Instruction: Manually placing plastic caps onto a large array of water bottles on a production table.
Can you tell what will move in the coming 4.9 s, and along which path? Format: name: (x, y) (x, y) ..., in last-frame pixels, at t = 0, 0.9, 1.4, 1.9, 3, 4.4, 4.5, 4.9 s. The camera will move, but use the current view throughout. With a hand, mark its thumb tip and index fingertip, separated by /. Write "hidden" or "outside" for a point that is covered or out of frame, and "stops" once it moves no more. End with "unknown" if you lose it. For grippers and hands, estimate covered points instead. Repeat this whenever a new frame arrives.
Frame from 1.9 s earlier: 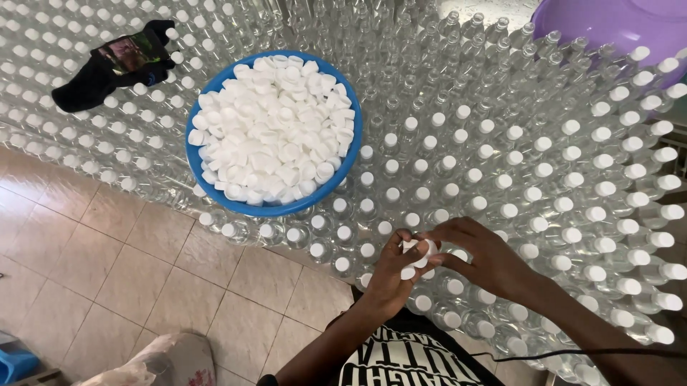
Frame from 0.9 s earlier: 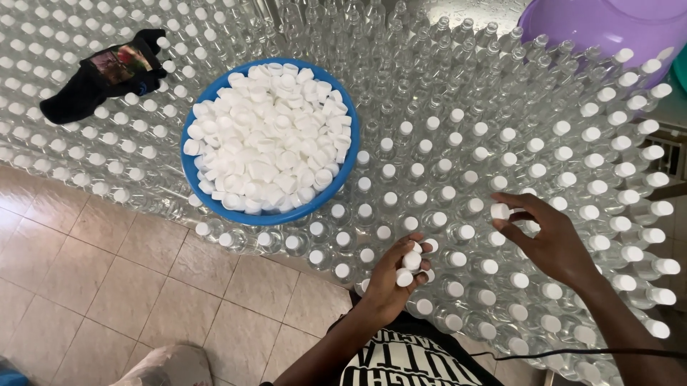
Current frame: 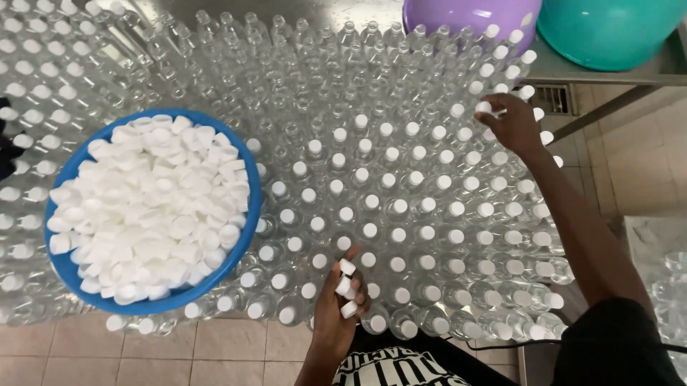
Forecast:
white bottle cap: (483, 108) hidden hidden hidden (483, 22) hidden hidden hidden
handful of white caps: (347, 287) (344, 265) (350, 255) (359, 254) (344, 267) (357, 255) (361, 260) (380, 275)
left hand: (335, 265)/(356, 247) (333, 246)/(348, 236) (340, 236)/(353, 227) (345, 230)/(365, 218) (329, 243)/(351, 236) (353, 232)/(355, 224) (360, 237)/(362, 238) (384, 248)/(396, 258)
right hand: (474, 113)/(481, 101) (482, 45)/(473, 36) unknown

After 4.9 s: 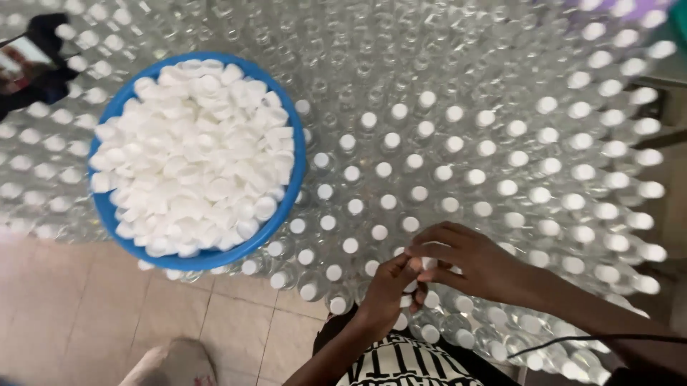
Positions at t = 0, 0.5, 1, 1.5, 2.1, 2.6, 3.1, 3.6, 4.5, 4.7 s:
handful of white caps: (410, 287) (401, 285) (363, 285) (381, 276) (406, 281) hidden hidden hidden hidden hidden
white bottle cap: (425, 263) (530, 118) (562, 47) (557, 48) (575, 51) stops
white bottle cap: hidden hidden hidden hidden hidden (475, 189) (552, 68) (546, 71) (555, 76) (555, 76)
white bottle cap: hidden hidden hidden hidden hidden (430, 320) (351, 292) (387, 277) (395, 337) outside
left hand: (421, 260)/(431, 272) (415, 254)/(428, 258) (370, 259)/(375, 251) (391, 250)/(396, 247) (419, 257)/(412, 223) (414, 249)/(421, 223) (325, 258)/(338, 251) (360, 256)/(367, 248) (383, 290)/(372, 237) (395, 319)/(398, 250)
right hand: (426, 278)/(408, 252) (522, 131)/(524, 103) (551, 48)/(560, 45) (555, 39)/(551, 41) (508, 97)/(508, 72) (473, 203)/(466, 177) (538, 73)/(549, 60) (545, 63)/(540, 64) (416, 276)/(394, 243) (401, 317)/(384, 289)

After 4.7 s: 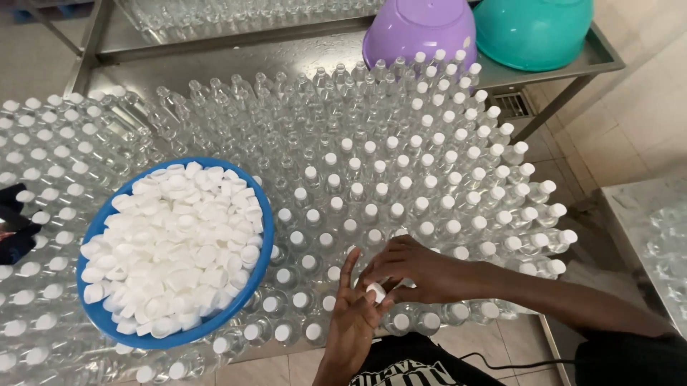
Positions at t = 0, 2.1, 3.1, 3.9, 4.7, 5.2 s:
white bottle cap: (376, 292) (422, 69) (352, 92) stops
handful of white caps: hidden hidden hidden (185, 209) (290, 287) (330, 309)
left hand: (381, 301)/(363, 252) (232, 271)/(237, 261) (209, 216)/(178, 192) (202, 216)/(194, 201) (286, 264)/(303, 260) (340, 277)/(351, 276)
right hand: (387, 301)/(363, 283) (417, 67)/(414, 68) (467, 275)/(459, 244) (439, 298)/(439, 269) (374, 285)/(371, 250) (334, 290)/(328, 268)

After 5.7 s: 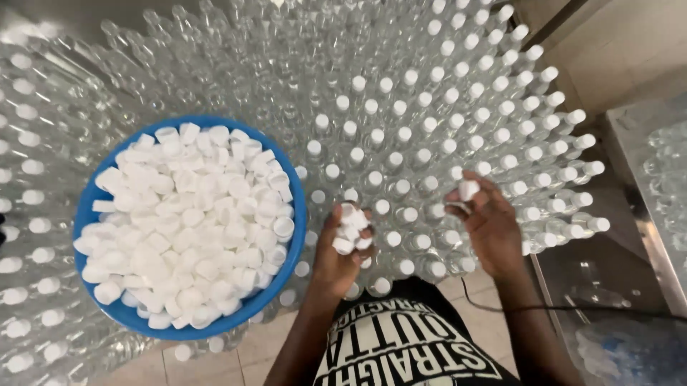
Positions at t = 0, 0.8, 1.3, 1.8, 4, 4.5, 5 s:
handful of white caps: (351, 229) (348, 241) (349, 266) (349, 266) (365, 203) (367, 202) (378, 201)
white bottle cap: (468, 190) (465, 254) (423, 280) (397, 297) hidden hidden hidden
left hand: (339, 208)/(354, 209) (339, 225)/(354, 227) (337, 244)/(357, 246) (338, 245)/(357, 249) (342, 187)/(356, 184) (344, 188)/(357, 185) (354, 185)/(371, 182)
right hand: (471, 199)/(460, 177) (480, 271)/(479, 274) (392, 295)/(392, 283) (400, 297)/(397, 290) unknown

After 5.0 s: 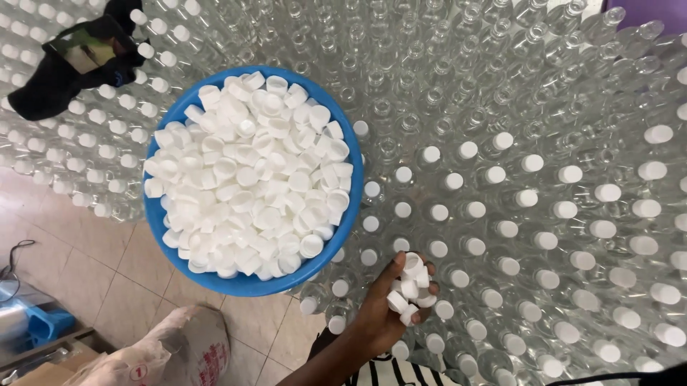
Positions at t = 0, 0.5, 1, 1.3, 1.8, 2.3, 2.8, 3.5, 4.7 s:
handful of white caps: (411, 287) (415, 336) (403, 316) (379, 297) (388, 293) (411, 289) (404, 306) (416, 326) (395, 310)
white bottle cap: hidden (431, 303) (621, 191) (660, 111) (644, 94) (652, 95) stops
white bottle cap: hidden hidden hidden hidden hidden hidden hidden (446, 298) (612, 151)
left hand: (402, 253)/(422, 262) (416, 294)/(442, 304) (410, 287)/(417, 286) (382, 267)/(389, 269) (393, 266)/(393, 266) (416, 259)/(420, 258) (414, 283)/(418, 276) (427, 302)/(428, 303) (401, 279)/(400, 285)

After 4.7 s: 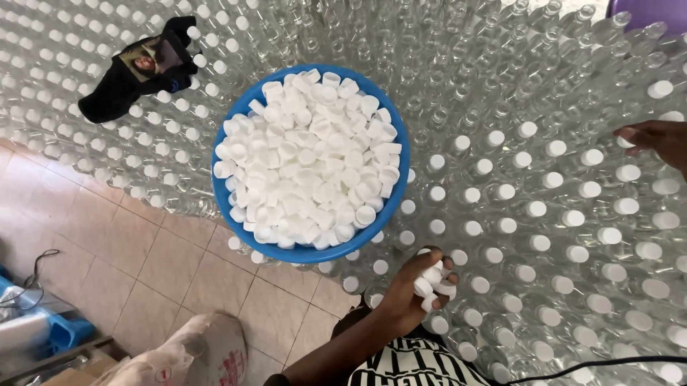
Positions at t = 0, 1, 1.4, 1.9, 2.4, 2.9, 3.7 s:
handful of white caps: (434, 283) (443, 304) (443, 298) (420, 282) (434, 278) (451, 271) (456, 269)
white bottle cap: hidden (456, 296) (533, 229) (642, 106) (637, 103) (631, 107) (656, 101)
left hand: (438, 254)/(437, 261) (465, 288)/(468, 289) (459, 284)/(455, 279) (426, 254)/(426, 258) (437, 250)/(437, 256) (455, 245)/(453, 252) (462, 237)/(466, 248)
right hand: (622, 129)/(614, 132) (469, 297)/(447, 277) (532, 236)/(531, 208) (616, 111)/(634, 101) (627, 96)/(620, 98) (623, 99)/(618, 100) (479, 265)/(475, 243)

